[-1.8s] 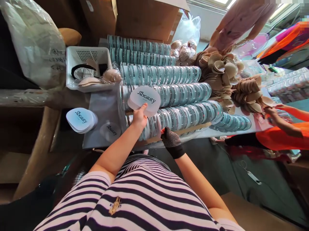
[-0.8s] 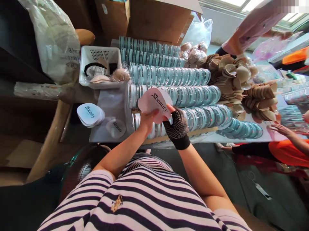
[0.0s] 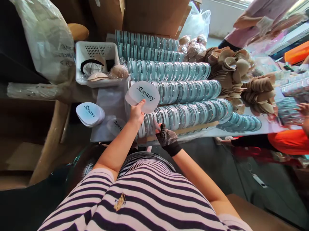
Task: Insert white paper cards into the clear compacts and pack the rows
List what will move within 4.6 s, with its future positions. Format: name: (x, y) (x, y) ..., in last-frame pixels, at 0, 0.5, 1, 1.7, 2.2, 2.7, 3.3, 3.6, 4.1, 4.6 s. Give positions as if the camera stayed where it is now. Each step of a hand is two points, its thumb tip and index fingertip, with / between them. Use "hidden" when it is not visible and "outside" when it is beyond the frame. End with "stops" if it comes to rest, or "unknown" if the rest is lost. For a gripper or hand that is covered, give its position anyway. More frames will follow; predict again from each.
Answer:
stack of white Sbeauty cards: (143, 97) (142, 96) (145, 97) (136, 97) (124, 101) (119, 124) stops
white Sbeauty card: hidden hidden hidden (157, 141) (147, 128) (145, 130) (144, 129) (141, 125) hidden hidden
left hand: (145, 100)/(139, 93) (144, 99)/(139, 94) (150, 101)/(143, 95) (138, 99)/(132, 93) (125, 105)/(121, 100) (121, 126)/(114, 122) (134, 115)/(131, 107) (137, 115)/(138, 108) stops
right hand: (158, 131)/(160, 127) (156, 130)/(156, 129) (166, 107)/(167, 100) (164, 144)/(163, 135) (147, 134)/(150, 129) (149, 136)/(150, 134) (149, 134)/(149, 135) (144, 133)/(145, 133) (141, 139)/(140, 138) (141, 137)/(143, 136)

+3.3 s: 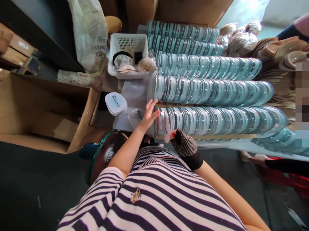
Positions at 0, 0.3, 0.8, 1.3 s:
white Sbeauty card: (167, 128) (163, 123) hidden hidden
left hand: (158, 112)/(156, 103) (161, 112)/(163, 106) stops
right hand: (172, 134)/(171, 135) (165, 132)/(166, 132) (162, 137)/(159, 135) (163, 135)/(165, 134)

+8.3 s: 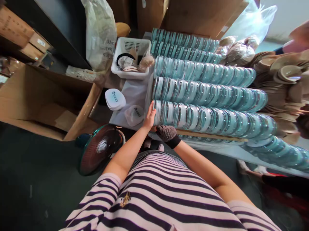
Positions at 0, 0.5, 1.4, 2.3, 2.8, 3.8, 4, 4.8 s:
left hand: (154, 108)/(153, 101) (168, 115)/(169, 108) (167, 115)/(167, 107) (176, 119)/(178, 110) (189, 122)/(192, 112) (193, 124)/(197, 113) (198, 127)/(203, 115) (196, 126)/(202, 116)
right hand: (156, 129)/(157, 129) (173, 103)/(172, 104) (166, 133)/(166, 131) (179, 131)/(178, 130) (194, 107)/(193, 107) (207, 118)/(205, 116) (204, 110)/(203, 109) (194, 137)/(192, 135)

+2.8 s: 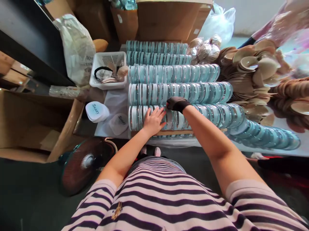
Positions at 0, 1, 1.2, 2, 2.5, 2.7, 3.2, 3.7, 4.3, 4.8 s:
left hand: (165, 122)/(166, 112) (169, 123)/(171, 112) (174, 124)/(177, 113) (173, 125)/(176, 114) (185, 124)/(188, 113) (185, 124)/(187, 113) (186, 125)/(189, 114) (201, 123)/(200, 113) (197, 121)/(199, 113) (209, 122)/(208, 112)
right hand: (169, 107)/(169, 107) (181, 115)/(181, 113) (178, 108)/(178, 107) (176, 135)/(175, 133) (187, 106)/(185, 104) (190, 112)/(189, 111) (190, 132)/(189, 131) (198, 108)/(199, 107) (196, 133)/(194, 134) (210, 107)/(209, 106)

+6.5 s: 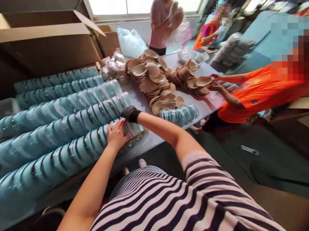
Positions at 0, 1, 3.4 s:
row of clear round compacts: (77, 153) (93, 145) (96, 143)
left hand: (130, 131)/(127, 120) (139, 129)/(137, 117) (37, 207)/(38, 206)

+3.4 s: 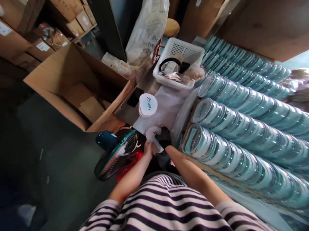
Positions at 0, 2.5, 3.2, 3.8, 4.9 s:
stack of white Sbeauty cards: (154, 136) (273, 196) outside outside outside
right hand: (152, 133)/(152, 129) (298, 209)/(281, 195) outside outside outside

